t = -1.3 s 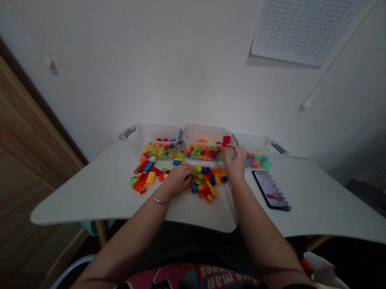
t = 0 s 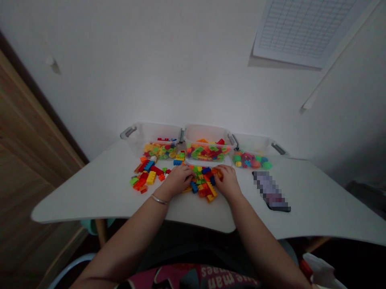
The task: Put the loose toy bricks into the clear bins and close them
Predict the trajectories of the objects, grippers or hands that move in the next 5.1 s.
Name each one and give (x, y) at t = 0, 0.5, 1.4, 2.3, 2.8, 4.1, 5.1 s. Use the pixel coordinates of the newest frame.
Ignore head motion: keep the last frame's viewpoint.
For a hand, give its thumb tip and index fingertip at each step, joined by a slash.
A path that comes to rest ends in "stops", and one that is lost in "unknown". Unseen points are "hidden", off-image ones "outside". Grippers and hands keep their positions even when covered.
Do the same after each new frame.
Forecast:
orange toy brick: (217, 172) (218, 174) (232, 145) hidden hidden hidden hidden
flat yellow toy brick: (223, 173) (223, 173) (223, 173) (223, 172) (224, 171) (229, 145) (217, 143)
right hand: (216, 175)/(214, 169) (215, 174)/(213, 170) (229, 146)/(231, 143) (219, 171)/(214, 168) (221, 175)/(221, 165) (228, 146)/(227, 141) (222, 153)/(226, 138)

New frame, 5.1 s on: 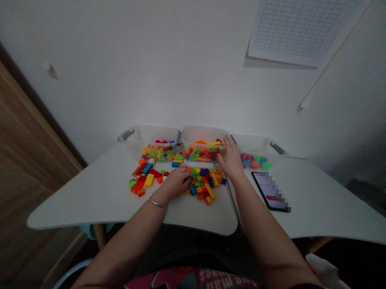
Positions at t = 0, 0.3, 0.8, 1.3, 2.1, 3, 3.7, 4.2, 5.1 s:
yellow toy brick: (217, 171) (217, 171) (217, 170) (220, 169) (226, 143) (223, 143) (223, 143) (223, 143) hidden
small red toy brick: hidden hidden hidden hidden (207, 176) hidden (208, 174) (209, 174) (222, 146)
right hand: (220, 155)/(223, 139) (221, 165)/(216, 161) (217, 173)/(215, 167) (218, 171)/(219, 167) (226, 143)/(223, 138) (212, 165)/(206, 158) (207, 178)/(203, 168) (208, 176)/(205, 172) (220, 148)/(220, 142)

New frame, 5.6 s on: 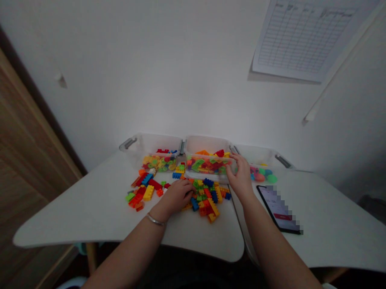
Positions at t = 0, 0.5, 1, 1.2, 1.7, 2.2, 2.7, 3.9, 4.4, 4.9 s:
dark blue toy brick: (208, 182) (208, 182) (208, 182) (208, 182) (215, 178) (230, 155) (224, 156) stops
right hand: (228, 165)/(229, 155) (216, 193)/(210, 185) (210, 187)/(208, 179) (210, 185)/(209, 179) (218, 182)/(217, 174) (234, 153)/(230, 153) (227, 162)/(227, 150) (221, 190)/(218, 184) (224, 189)/(221, 184) (223, 188)/(221, 182)

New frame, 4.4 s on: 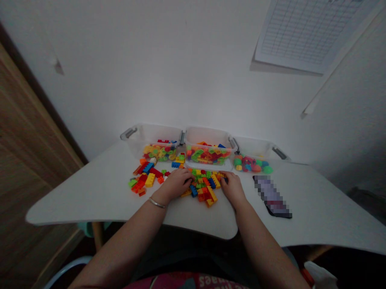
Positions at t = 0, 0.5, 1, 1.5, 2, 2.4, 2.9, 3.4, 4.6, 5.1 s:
yellow toy brick: (220, 176) (220, 175) (220, 174) (223, 168) (230, 142) (224, 147) (224, 147) (224, 147) hidden hidden
small rounded blue brick: (223, 181) (223, 181) (223, 181) (223, 181) (223, 181) (223, 181) (226, 179) (224, 180) (220, 146) (219, 145)
right hand: (221, 177)/(219, 173) (220, 177)/(218, 171) (220, 178)/(217, 169) (222, 171)/(222, 172) (230, 147)/(225, 142) (229, 150)/(226, 144) (223, 178)/(221, 172) (225, 183)/(222, 176) (220, 156)/(219, 142) (217, 153)/(217, 143)

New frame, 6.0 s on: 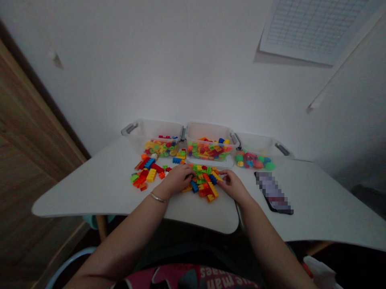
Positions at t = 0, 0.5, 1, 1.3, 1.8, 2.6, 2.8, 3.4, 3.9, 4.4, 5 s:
long yellow toy brick: (217, 177) (218, 175) (221, 172) (225, 163) (232, 140) (227, 141) stops
long dark blue toy brick: (213, 179) (213, 179) (213, 179) (213, 179) (213, 179) (213, 179) (213, 179) (216, 176) (217, 174) (219, 169) (231, 142)
right hand: (217, 180)/(219, 174) (222, 181)/(218, 174) (222, 178)/(221, 172) (227, 169)/(227, 162) (233, 145)/(234, 140) (231, 142)/(226, 142) (233, 142)/(230, 135) (214, 178)/(210, 172) (217, 177)/(214, 172) (219, 172)/(219, 164) (234, 146)/(232, 139)

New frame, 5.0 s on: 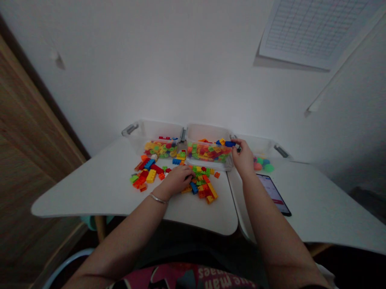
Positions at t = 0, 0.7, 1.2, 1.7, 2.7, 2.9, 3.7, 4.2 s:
small orange toy brick: (217, 175) (217, 175) (218, 174) (220, 174) (230, 148) hidden hidden hidden
right hand: (234, 147)/(231, 140) (226, 155)/(228, 143) (218, 175)/(215, 171) (219, 177)/(215, 172) (232, 150)/(224, 144) (231, 147)/(223, 142) (221, 163)/(215, 160) (215, 173)/(211, 168)

